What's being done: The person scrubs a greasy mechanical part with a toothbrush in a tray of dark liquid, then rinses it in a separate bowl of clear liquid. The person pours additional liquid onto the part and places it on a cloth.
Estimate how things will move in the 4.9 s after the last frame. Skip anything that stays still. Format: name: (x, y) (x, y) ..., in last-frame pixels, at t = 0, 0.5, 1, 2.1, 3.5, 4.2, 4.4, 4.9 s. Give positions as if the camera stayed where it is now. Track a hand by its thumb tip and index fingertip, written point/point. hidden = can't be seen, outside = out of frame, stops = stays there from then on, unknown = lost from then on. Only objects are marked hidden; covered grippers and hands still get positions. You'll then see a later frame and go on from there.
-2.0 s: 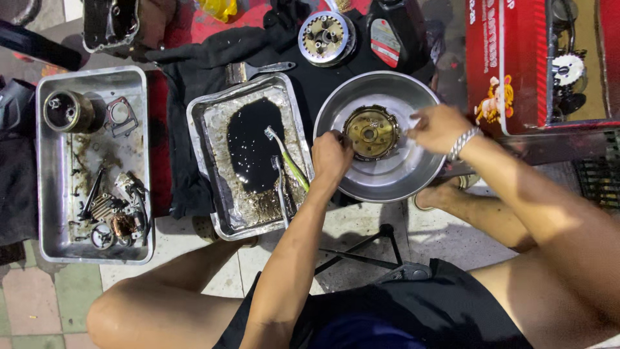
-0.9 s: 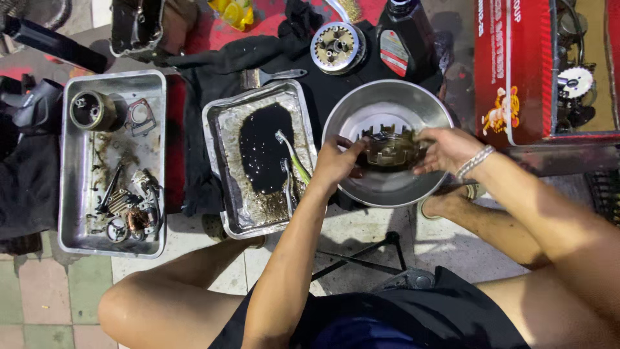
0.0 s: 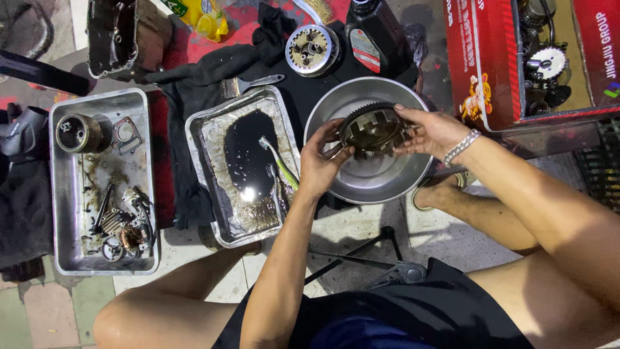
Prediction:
brass-toned geared clutch basket: (371, 127) (372, 130) (373, 135) (379, 137) (381, 139) (379, 146) stops
left hand: (352, 152)/(341, 122) (353, 153)/(345, 122) (347, 154)/(346, 127) (350, 152)/(343, 140) (360, 153)/(342, 137) (360, 154)/(338, 135) (354, 153)/(336, 136) (331, 149)/(325, 142)
right hand: (400, 110)/(395, 122) (399, 122)/(391, 119) (399, 140)/(389, 115) (388, 173)/(392, 95) (390, 176)/(388, 97) (379, 182)/(383, 107) (375, 177)/(383, 108) (380, 183)/(380, 116)

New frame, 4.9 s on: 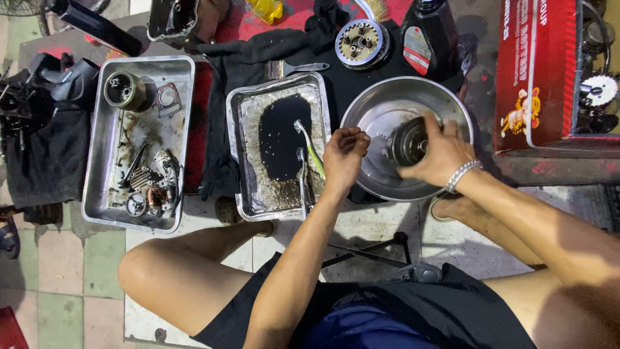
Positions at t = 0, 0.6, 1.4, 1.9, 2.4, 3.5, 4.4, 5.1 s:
brass-toned geared clutch basket: (412, 142) (413, 143) (429, 126) (439, 133) (442, 131) (389, 149) (311, 145) (238, 157)
round stainless steel bowl: (407, 139) (407, 139) (407, 139) (396, 145) (403, 141) (233, 67) (220, 76) (214, 79)
left hand: (364, 139)/(359, 132) (367, 143)/(363, 137) (345, 154)/(334, 143) (346, 160)/(333, 151) (338, 161)/(334, 147) (208, 108)/(211, 109) (201, 119)/(194, 116) (209, 135)/(195, 126)
right hand: (407, 180)/(418, 114) (407, 179)/(415, 110) (414, 147)/(440, 102) (453, 120)/(446, 122) (460, 119)/(447, 115) (417, 137)/(394, 135) (321, 145)/(320, 119) (243, 171)/(259, 120)

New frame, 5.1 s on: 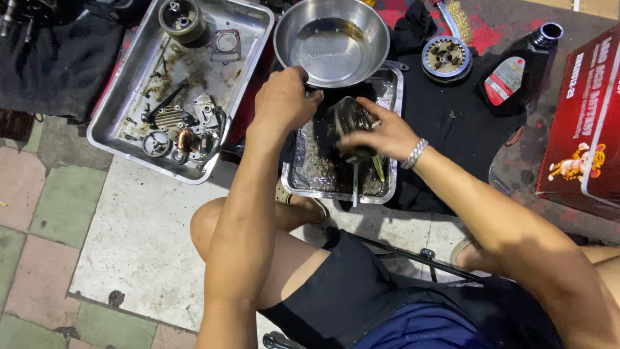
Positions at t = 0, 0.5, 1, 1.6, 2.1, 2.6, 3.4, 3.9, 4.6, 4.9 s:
brass-toned geared clutch basket: (352, 127) (382, 133) (482, 152) (465, 155) (454, 151) stops
round stainless steel bowl: (332, 41) (336, 42) (347, 35) stops
silver toothed clutch pressure plate: (445, 56) (445, 56) (445, 56) (445, 56) (431, 62) (432, 57) (430, 157) (438, 155) (441, 156) (436, 157)
left hand: (320, 95)/(302, 81) (333, 104)/(318, 85) (455, 185)/(440, 116) (446, 184)/(443, 124) (434, 81)/(421, 55) (429, 73)/(425, 52) (426, 165)/(426, 143) (427, 167)/(437, 142) (421, 155)/(432, 133) (426, 165)/(429, 146)
right hand: (344, 142)/(359, 98) (369, 152)/(404, 101) (509, 147)/(471, 137) (484, 169)/(484, 151) (480, 161)/(481, 132) (491, 156)/(492, 126) (488, 161)/(487, 132) (477, 169)/(474, 143) (475, 169)/(471, 143) (473, 170)/(470, 145)

